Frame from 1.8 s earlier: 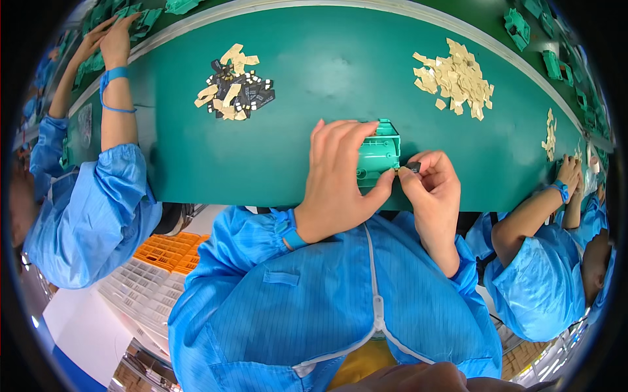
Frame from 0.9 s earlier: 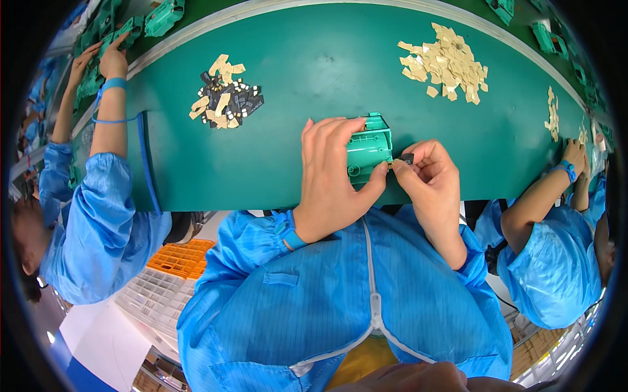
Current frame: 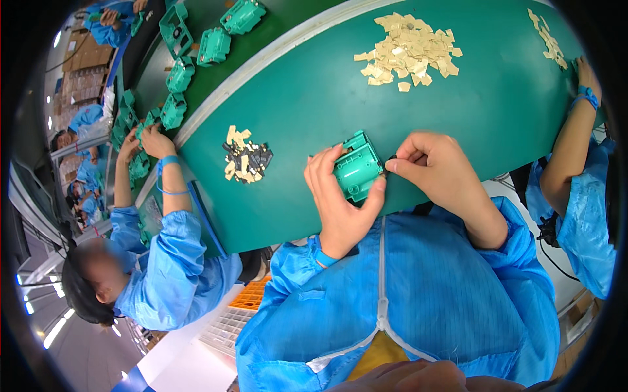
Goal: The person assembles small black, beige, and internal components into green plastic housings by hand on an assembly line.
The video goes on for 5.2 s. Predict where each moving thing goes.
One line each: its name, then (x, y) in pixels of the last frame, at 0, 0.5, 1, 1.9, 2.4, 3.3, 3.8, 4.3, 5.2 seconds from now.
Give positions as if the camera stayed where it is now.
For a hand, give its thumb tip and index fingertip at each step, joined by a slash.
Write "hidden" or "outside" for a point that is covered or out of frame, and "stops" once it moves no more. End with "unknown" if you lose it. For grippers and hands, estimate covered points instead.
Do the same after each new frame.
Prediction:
green plastic housing: (358, 167) (355, 178) (362, 175) (360, 176) (361, 179) (376, 194) (387, 190) stops
small black adhesive strip: (389, 164) (380, 183) (375, 193) (368, 199) (370, 199) (405, 200) hidden hidden hidden
left hand: (375, 180)/(340, 144) (382, 202)/(330, 154) (367, 207)/(344, 162) (362, 209)/(339, 168) (364, 208)/(338, 170) (386, 199)/(367, 170) (396, 199)/(382, 168) (397, 199)/(381, 173) (396, 201)/(383, 182)
right hand: (392, 164)/(401, 163) (387, 178)/(392, 180) (381, 193)/(388, 194) (376, 201)/(385, 199) (379, 190)/(396, 166) (401, 183)/(407, 163) (421, 172)/(414, 156) (415, 177)/(414, 157) (418, 196)/(425, 175)

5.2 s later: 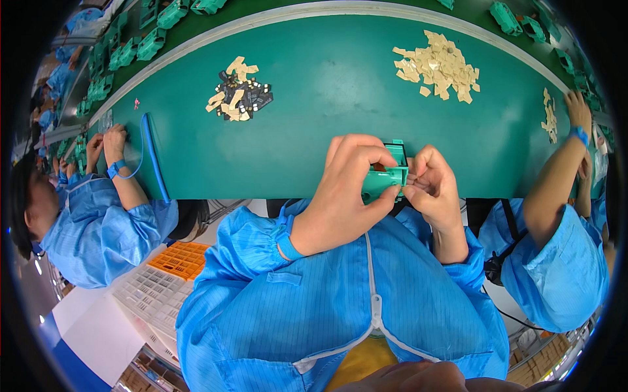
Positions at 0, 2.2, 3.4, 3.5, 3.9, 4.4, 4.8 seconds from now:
green plastic housing: (387, 173) (385, 168) outside outside outside stops
left hand: (388, 187)/(390, 162) (386, 181)/(385, 158) (329, 147)/(340, 146) (333, 148)/(340, 148) (326, 141)/(335, 154) (359, 161)/(349, 184) (376, 171)/(367, 193)
right hand: (405, 190)/(419, 172) (405, 183)/(421, 170) outside outside outside (368, 173)/(371, 162) (390, 186)/(393, 178)

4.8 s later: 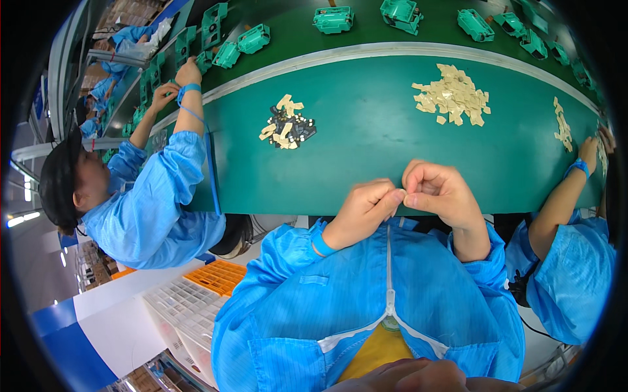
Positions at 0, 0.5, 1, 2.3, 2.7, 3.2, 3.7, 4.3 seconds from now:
left hand: (397, 190)/(391, 210) (160, 225)/(160, 221) (259, 159)/(229, 146) (275, 131)/(272, 131) (303, 127)/(302, 122) (411, 107)/(415, 95) (404, 104)/(401, 87) (413, 105)/(415, 100)
right hand: (406, 200)/(409, 193) (473, 175)/(469, 187) (471, 160)/(480, 145) (470, 162)/(474, 157) (477, 159)/(480, 154) (421, 95)/(417, 102) (422, 104)/(423, 102) (432, 108)/(427, 108)

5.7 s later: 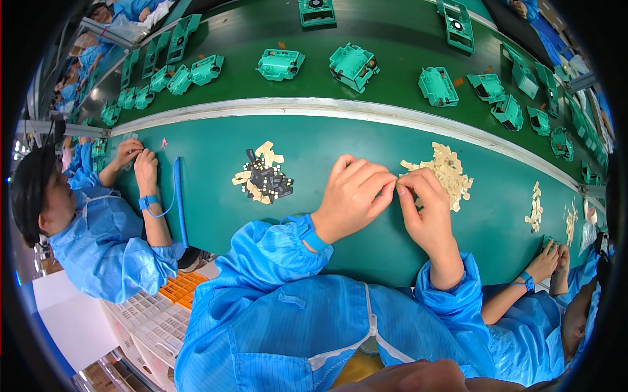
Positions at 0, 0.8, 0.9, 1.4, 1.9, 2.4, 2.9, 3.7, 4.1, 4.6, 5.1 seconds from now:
small black adhesive strip: (397, 179) (403, 180) (403, 180) (407, 181) (430, 184) (478, 152) (466, 152) (450, 172) (452, 170) (458, 172) (464, 175)
beige backing paper piece: hidden hidden hidden (406, 180) (403, 180) (440, 169) hidden hidden hidden hidden hidden
left hand: (387, 185)/(389, 179) (393, 185)/(396, 182) (395, 186)/(398, 182) (398, 185)/(400, 181) (392, 179)/(395, 175) (439, 177)/(440, 173) (429, 172)/(434, 168) (442, 177)/(442, 171) (444, 172)/(444, 168) (450, 176)/(452, 175) (457, 180)/(460, 178)
right hand: (402, 187)/(402, 184) (408, 188)/(409, 185) (409, 188)/(409, 185) (414, 189)/(415, 186) (434, 185)/(433, 186) (482, 158)/(478, 155) (471, 160)/(465, 154) (454, 177)/(458, 166) (461, 175)/(468, 172) (462, 181)/(465, 177) (467, 182)/(470, 179)

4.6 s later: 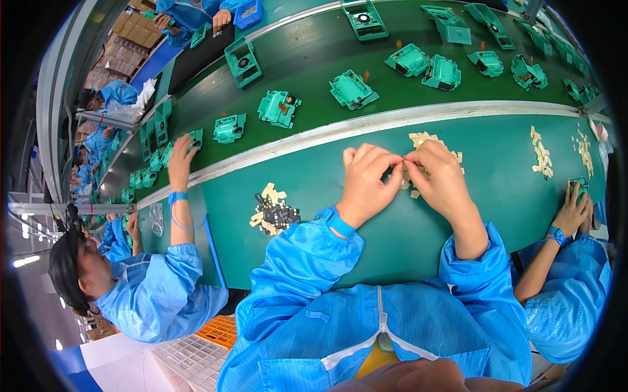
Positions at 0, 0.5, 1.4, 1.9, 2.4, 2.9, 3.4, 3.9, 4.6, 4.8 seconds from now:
green plastic housing: (528, 73) (528, 73) (528, 73) (528, 73) (528, 73) (528, 73) (528, 73) (539, 74) (442, 230) (442, 242)
small black adhesive strip: (403, 159) (411, 159) (422, 157) (429, 157) (454, 152) (446, 150) (459, 154) (452, 150) (441, 143) (493, 169)
left hand: (399, 166)/(398, 164) (407, 167)/(406, 164) (417, 165)/(417, 162) (423, 165)/(423, 162) (423, 158)/(425, 155) (436, 157)/(436, 142) (448, 163)/(450, 148) (454, 154)/(454, 142) (419, 150)/(410, 132) (443, 252)/(456, 218)
right hand: (410, 165)/(412, 160) (418, 164)/(420, 160) (429, 164)/(430, 160) (434, 162)/(435, 158) (457, 150)/(459, 148) (458, 140)/(457, 152) (466, 153)/(462, 159) (531, 66)/(550, 57) (462, 186)/(448, 150) (493, 176)/(492, 175)

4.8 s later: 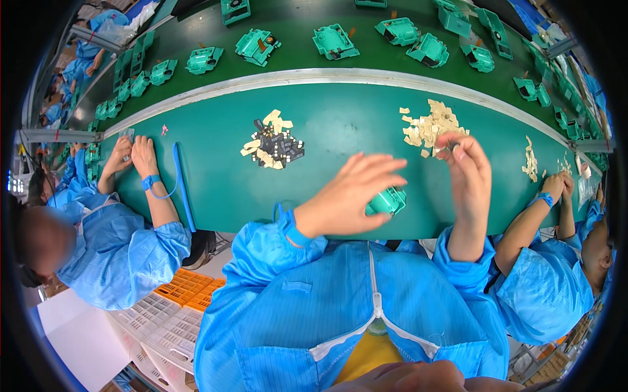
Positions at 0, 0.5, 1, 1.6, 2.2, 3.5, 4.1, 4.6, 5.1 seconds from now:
green plastic housing: (388, 201) (372, 198) (370, 198) (372, 195) (371, 194) stops
small black adhesive strip: (452, 146) (403, 211) (401, 208) (398, 204) (396, 203) (387, 201) (380, 209) (379, 211) (375, 213)
left hand: (387, 211)/(405, 181) (377, 218)/(373, 171) (371, 214)/(367, 170) (372, 210)/(369, 173) (372, 209)/(368, 173) (371, 211)/(365, 175) (372, 228)/(361, 178) (368, 222)/(361, 178) (364, 221)/(361, 177)
right hand: (450, 152)/(450, 151) (404, 209)/(413, 213) (395, 212)/(407, 211) (391, 209)/(404, 207) (389, 209)/(402, 206) (388, 203)/(398, 204) (384, 212)/(389, 216) stops

